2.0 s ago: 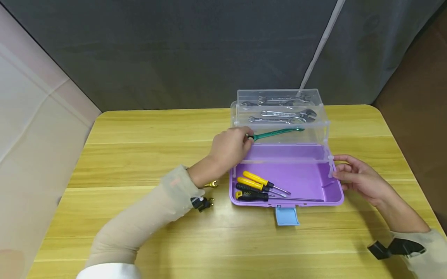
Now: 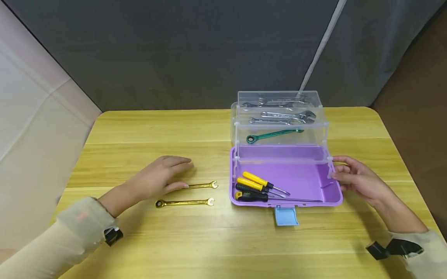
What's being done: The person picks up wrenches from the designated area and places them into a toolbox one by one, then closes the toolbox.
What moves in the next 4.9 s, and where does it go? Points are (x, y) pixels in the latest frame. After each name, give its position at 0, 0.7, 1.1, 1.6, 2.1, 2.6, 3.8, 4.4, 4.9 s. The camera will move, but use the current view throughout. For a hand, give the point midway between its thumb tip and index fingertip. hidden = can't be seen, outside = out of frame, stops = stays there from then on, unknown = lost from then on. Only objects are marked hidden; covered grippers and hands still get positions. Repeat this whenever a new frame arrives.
gold ratchet wrench: (196, 186) (191, 187) (192, 185) (190, 179) (192, 178) (190, 173) (205, 145) (236, 135) (256, 131)
left hand: (182, 175) (167, 189) (167, 187) (173, 180) (178, 177) (174, 173) (185, 147) (218, 136) (239, 132)

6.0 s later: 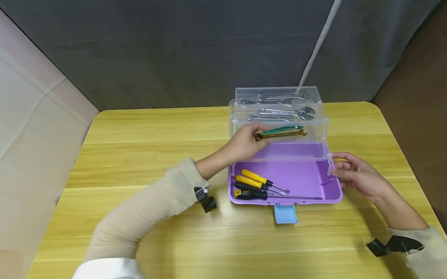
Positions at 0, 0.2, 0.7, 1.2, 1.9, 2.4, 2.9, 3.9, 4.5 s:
left hand: (260, 136) (259, 136) (261, 144) (257, 142) (256, 142) (240, 150) (211, 165) (173, 198) (165, 197)

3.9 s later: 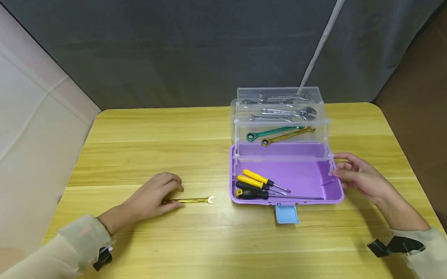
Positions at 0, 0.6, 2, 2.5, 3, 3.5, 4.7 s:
gold ratchet wrench: (187, 201) (189, 195) (189, 179) (188, 172) (188, 155) (212, 141) (275, 142)
left hand: (174, 197) (166, 196) (171, 177) (170, 171) (168, 155) (190, 143) (256, 141)

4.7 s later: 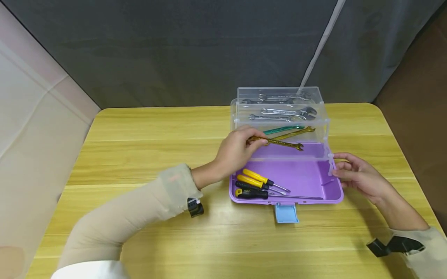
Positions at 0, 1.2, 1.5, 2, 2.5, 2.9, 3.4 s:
gold ratchet wrench: (275, 142) (282, 148) stops
left hand: (256, 141) (252, 149) (252, 150) (252, 149) (253, 146) (236, 124) (210, 105)
right hand: (321, 165) (321, 165) (321, 165) (320, 165) (321, 165) (325, 156) (324, 123)

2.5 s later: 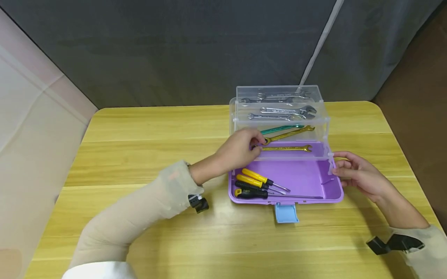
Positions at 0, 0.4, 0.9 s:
left hand: (252, 146) (235, 123) (209, 104)
right hand: (320, 164) (325, 155) (324, 122)

